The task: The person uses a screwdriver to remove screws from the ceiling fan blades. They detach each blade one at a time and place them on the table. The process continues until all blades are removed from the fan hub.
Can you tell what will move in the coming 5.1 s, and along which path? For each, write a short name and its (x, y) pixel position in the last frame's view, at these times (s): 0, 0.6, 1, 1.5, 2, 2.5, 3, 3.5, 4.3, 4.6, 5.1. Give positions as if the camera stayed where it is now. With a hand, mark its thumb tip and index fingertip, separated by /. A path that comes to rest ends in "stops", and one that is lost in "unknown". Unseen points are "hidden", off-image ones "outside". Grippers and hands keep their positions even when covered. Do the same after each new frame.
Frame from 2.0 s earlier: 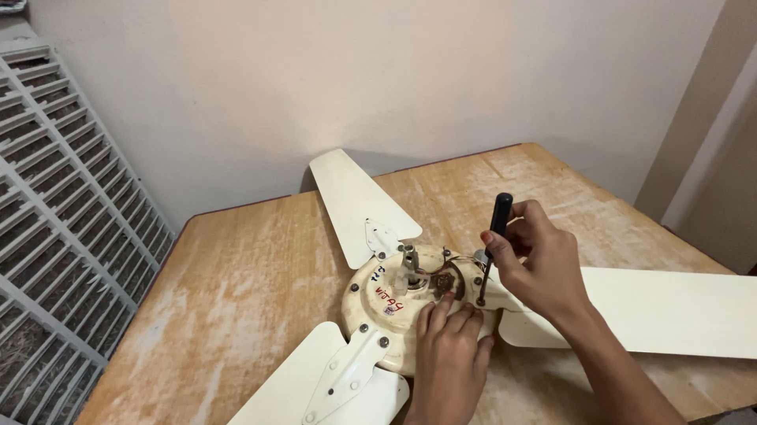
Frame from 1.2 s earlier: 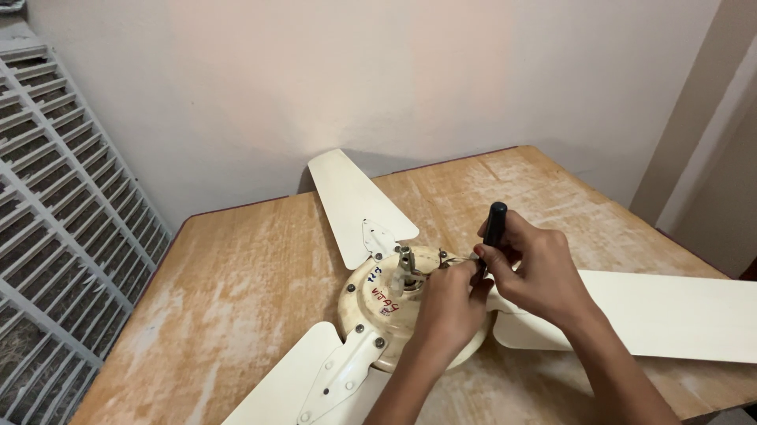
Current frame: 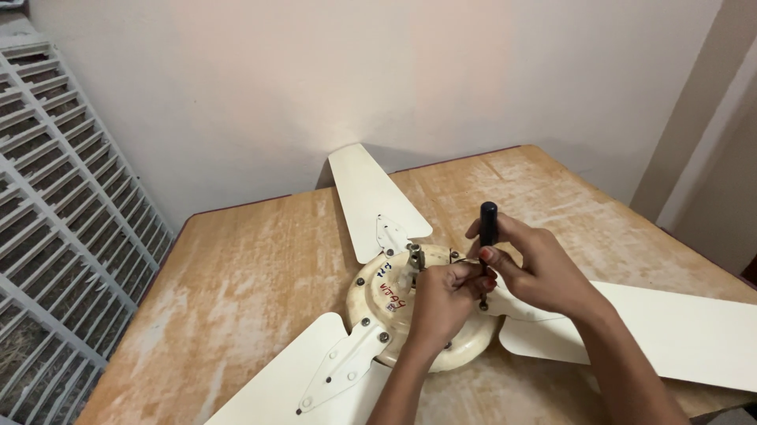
right hand: (480, 252)/(471, 235) (482, 251)/(482, 246) (495, 250)/(478, 226) (493, 253)/(485, 231) (484, 245)/(478, 216) (504, 247)/(481, 218) (491, 242)/(484, 201) (490, 240)/(495, 203) (483, 244)/(495, 195) (497, 237)/(506, 195) (487, 241)/(503, 199)

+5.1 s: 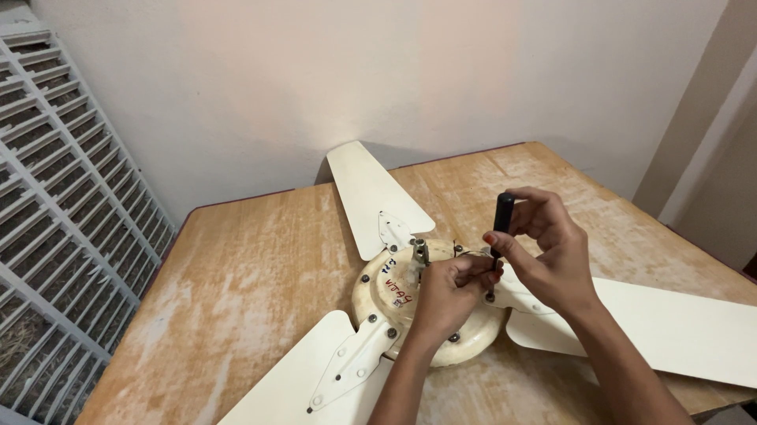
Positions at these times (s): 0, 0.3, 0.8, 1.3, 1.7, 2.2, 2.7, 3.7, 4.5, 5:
right hand: (492, 236)/(509, 194) (503, 233)/(514, 196) (504, 230)/(506, 196) (495, 232)/(494, 202) (493, 233)/(500, 202) (503, 229)/(510, 195) (500, 237)/(515, 194) (489, 235)/(503, 197) (497, 232)/(503, 199) (493, 234)/(498, 212)

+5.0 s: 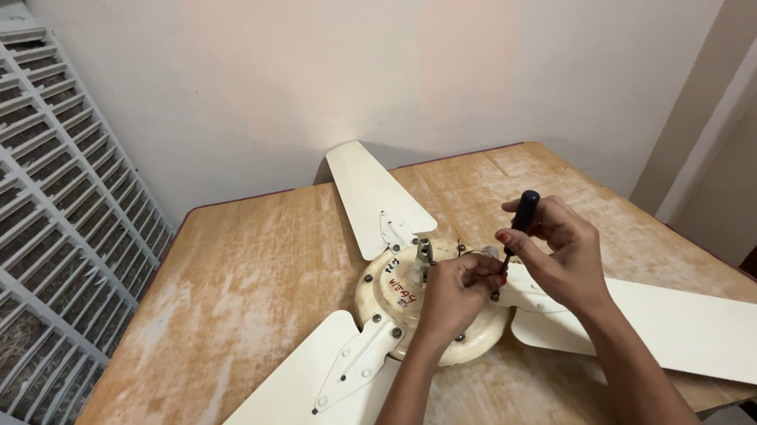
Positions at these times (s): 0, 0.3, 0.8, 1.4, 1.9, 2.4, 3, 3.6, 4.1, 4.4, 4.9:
black-handled screwdriver: (516, 234) (514, 234) (512, 233) (514, 231) (513, 233) (512, 233) (518, 233) (515, 230) (525, 230) (526, 229) (570, 204)
left hand: (498, 279)/(502, 267) (496, 281)/(503, 268) (496, 280)/(503, 269) (499, 282)/(503, 269) (499, 282)/(505, 270) (497, 279)/(505, 266) (489, 285)/(506, 267) (486, 284)/(505, 267) (501, 299)/(509, 273) (495, 299)/(507, 277) (494, 297)/(499, 276)
right hand: (503, 234)/(507, 212) (516, 231)/(528, 202) (521, 227)/(526, 198) (517, 229)/(518, 199) (512, 236)/(514, 202) (503, 240)/(501, 220) (514, 234)/(515, 205) (513, 233)/(512, 213) (520, 233)/(517, 212) (519, 233)/(520, 212) (563, 203)/(567, 195)

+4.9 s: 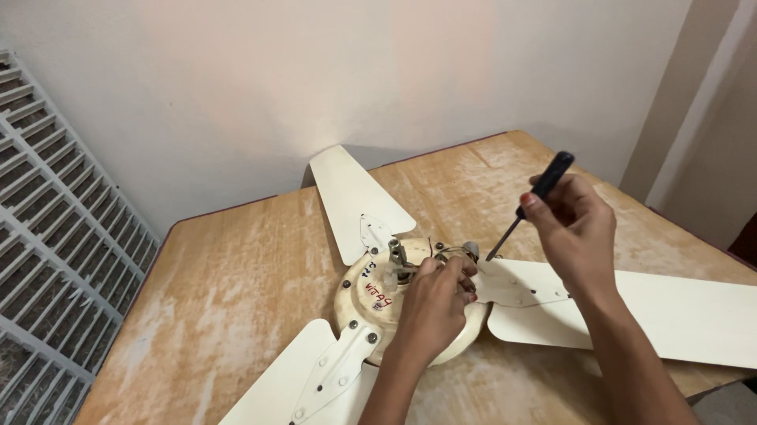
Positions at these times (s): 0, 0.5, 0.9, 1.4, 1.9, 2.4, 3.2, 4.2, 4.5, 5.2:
black-handled screwdriver: (536, 197) (565, 188) (513, 252) (515, 249) (523, 247) (539, 224) (536, 242) (512, 218) (508, 221) (506, 226)
small metal screw: (471, 282) (466, 274) (465, 261) (463, 256) (466, 247) (492, 229) hidden hidden hidden hidden
left hand: (469, 295)/(472, 274) (464, 286)/(457, 269) (467, 262)/(451, 253) (460, 254)/(447, 247) (463, 255)/(466, 239) (484, 274)/(474, 238) (502, 307)/(506, 297) (442, 265)/(444, 241) (429, 269)/(444, 246) (449, 278)/(457, 254)
right hand: (529, 197)/(533, 188) (539, 200)/(538, 183) (478, 266)/(467, 256) (471, 265)/(466, 253) (475, 260)/(471, 246) (500, 232)/(496, 223) (533, 257)/(534, 252) (519, 175)/(487, 212) (491, 198)/(493, 225) (480, 205)/(494, 238)

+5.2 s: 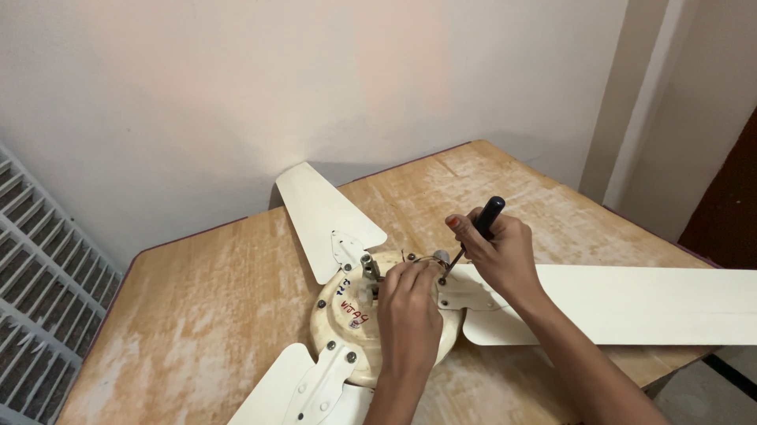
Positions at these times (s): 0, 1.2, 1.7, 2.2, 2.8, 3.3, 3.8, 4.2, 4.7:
black-handled screwdriver: (475, 234) (455, 228) (451, 233) (459, 233) (457, 229) (456, 228) (451, 227) stops
left hand: (427, 288)/(433, 264) (417, 294)/(431, 253) (416, 271)/(420, 248) (428, 243)/(428, 224) (425, 224)/(439, 218) (433, 235)/(440, 215) (448, 257)/(452, 252) (445, 255)/(451, 251) (453, 260)/(459, 252)
right hand: (449, 215)/(466, 246) (425, 217)/(453, 241) (420, 222)/(453, 245) (432, 221)/(447, 234) (432, 217)/(445, 232) (434, 218)/(446, 223) (425, 228)/(435, 228) (436, 205)/(442, 189) (459, 206)/(440, 195)

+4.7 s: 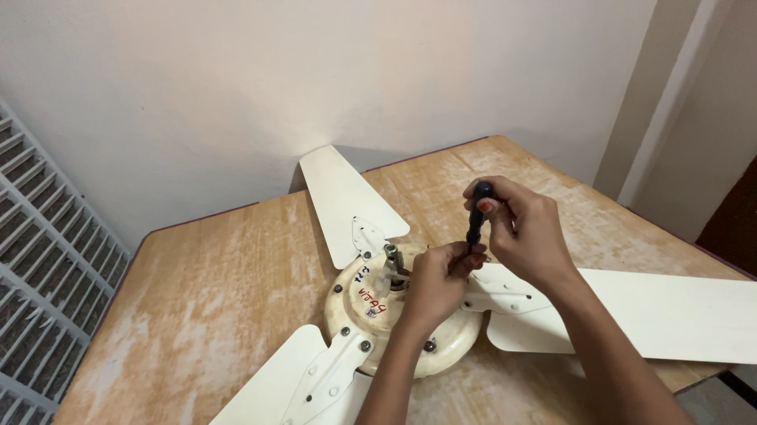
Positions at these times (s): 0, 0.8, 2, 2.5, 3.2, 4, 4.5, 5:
right hand: (489, 201)/(469, 188) (473, 194)/(482, 173) (491, 194)/(493, 173) (473, 203)/(480, 174) (469, 207)/(466, 176) (473, 198)/(480, 169) (463, 207)/(476, 174) (481, 201)/(481, 162)

